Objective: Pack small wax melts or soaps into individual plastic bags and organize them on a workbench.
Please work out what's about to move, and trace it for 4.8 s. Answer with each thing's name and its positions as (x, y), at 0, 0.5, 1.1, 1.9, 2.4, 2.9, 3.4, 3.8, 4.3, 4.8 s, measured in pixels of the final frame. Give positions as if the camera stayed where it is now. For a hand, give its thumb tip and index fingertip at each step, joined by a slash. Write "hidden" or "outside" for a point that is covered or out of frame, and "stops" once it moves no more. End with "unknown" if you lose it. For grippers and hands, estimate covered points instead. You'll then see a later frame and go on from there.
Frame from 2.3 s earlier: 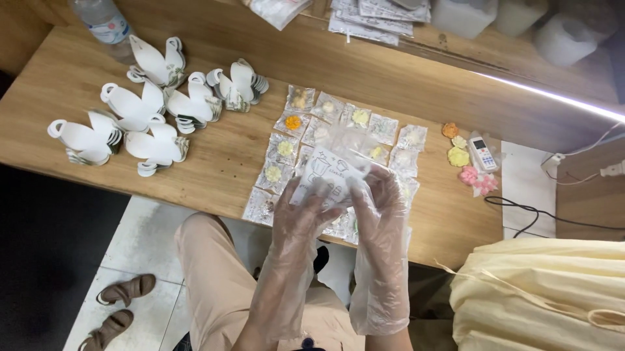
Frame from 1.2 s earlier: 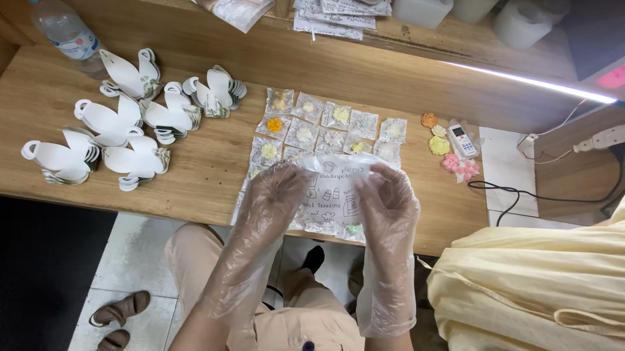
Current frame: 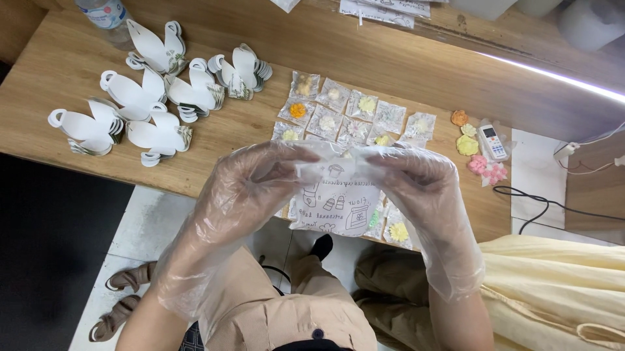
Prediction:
printed plastic bag with a pale wax melt: (334, 197) (334, 206) (326, 207) (327, 275) (305, 253) (301, 251) (290, 244) (297, 132) (271, 108) (295, 115)
left hand: (308, 187)/(315, 160) (302, 189)/(311, 174) (309, 218)/(319, 194) (315, 266)/(328, 235) (284, 245)/(308, 248) (288, 233)/(294, 230) (279, 222)/(284, 227) (285, 132)/(290, 119) (265, 88)/(270, 91) (272, 89)/(286, 95)
right hand: (377, 175)/(372, 162) (380, 192)/(377, 190) (372, 218)/(362, 201) (358, 262)/(357, 252) (321, 282)/(315, 274) (335, 255)/(336, 251) (347, 243)/(346, 239) (388, 218)/(388, 211) (349, 181)/(352, 182) (341, 176)/(343, 176)

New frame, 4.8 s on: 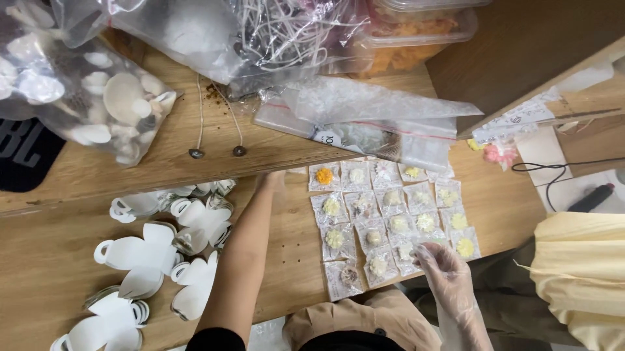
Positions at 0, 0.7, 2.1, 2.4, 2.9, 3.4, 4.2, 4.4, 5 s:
left hand: (262, 155)/(275, 150) (311, 179)/(299, 171) (564, 180)/(526, 146) (556, 176)/(508, 135) (542, 159)/(494, 127) (508, 122)/(489, 130) (520, 136)/(479, 111) (527, 135)/(485, 110) (523, 143)/(488, 111)
right hand: (421, 253)/(418, 248) (421, 268)/(417, 266) (618, 148)/(597, 122) (621, 141)/(597, 122) outside/(605, 128) (623, 110)/(564, 137) outside/(613, 96) outside outside

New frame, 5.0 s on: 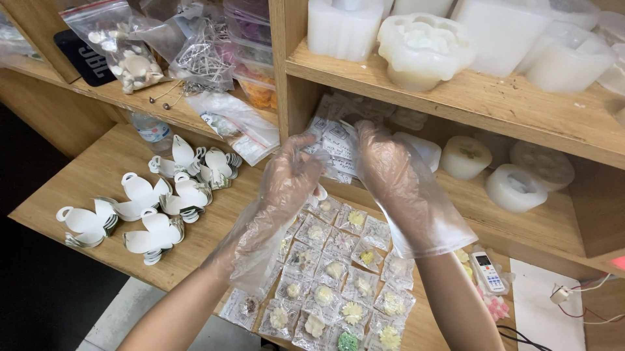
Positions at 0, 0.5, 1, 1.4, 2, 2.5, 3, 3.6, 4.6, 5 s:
empty printed plastic bag: hidden hidden hidden hidden hidden hidden hidden hidden (323, 152) (284, 175)
left hand: (319, 162)/(314, 142) (323, 158)/(316, 138) (319, 157)/(313, 139) (322, 155)/(310, 138) (310, 143)/(314, 143) (324, 154)/(311, 129) (326, 150)/(312, 126) (331, 142)/(328, 154) (302, 153)/(309, 164) (252, 195)/(265, 207)
right hand: (359, 146)/(362, 146) (359, 134)/(358, 148) (357, 129)/(352, 155) (355, 128)/(351, 160) (363, 158)/(361, 152) (352, 152)/(359, 155) (355, 154)/(360, 152) (363, 159)/(363, 152) (375, 148)/(359, 114) (322, 148)/(338, 141)

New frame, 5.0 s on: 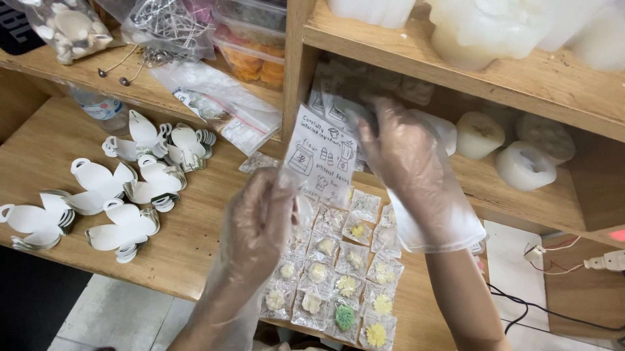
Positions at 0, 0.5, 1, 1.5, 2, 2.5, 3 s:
empty printed plastic bag: (320, 156) (268, 243) (285, 240) (319, 269) (327, 234) (309, 242) (326, 227)
left hand: (286, 182)/(299, 193) (224, 232)/(241, 231) (245, 241)/(262, 242) (222, 216)/(262, 202) (249, 234)/(285, 224) (262, 236)/(295, 228) (291, 246)/(319, 242)
right hand: (356, 120)/(371, 111) (305, 252)/(307, 204) (304, 253)/(309, 231) (331, 270)/(327, 264) (338, 238)/(357, 206) (315, 248)/(313, 240) (328, 234)/(328, 232)

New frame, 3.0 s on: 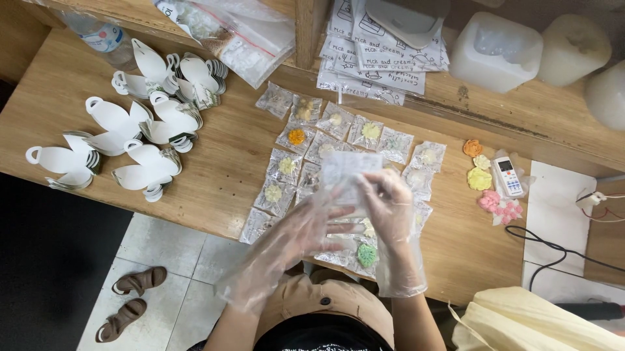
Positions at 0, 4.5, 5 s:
empty printed plastic bag: (352, 175) (395, 174) (391, 176)
right hand: (353, 184)/(353, 181) (414, 182)/(408, 179) (410, 183)/(404, 179)

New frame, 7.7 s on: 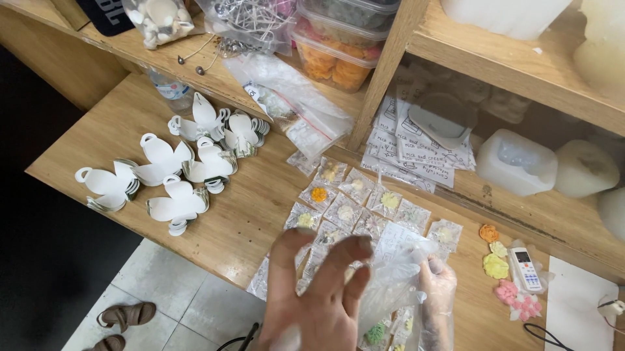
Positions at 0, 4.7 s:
empty printed plastic bag: (402, 246) (386, 249)
clear disposable plastic glove: (385, 292) (357, 305)
right hand: (419, 255)/(414, 252) (400, 258)/(397, 257)

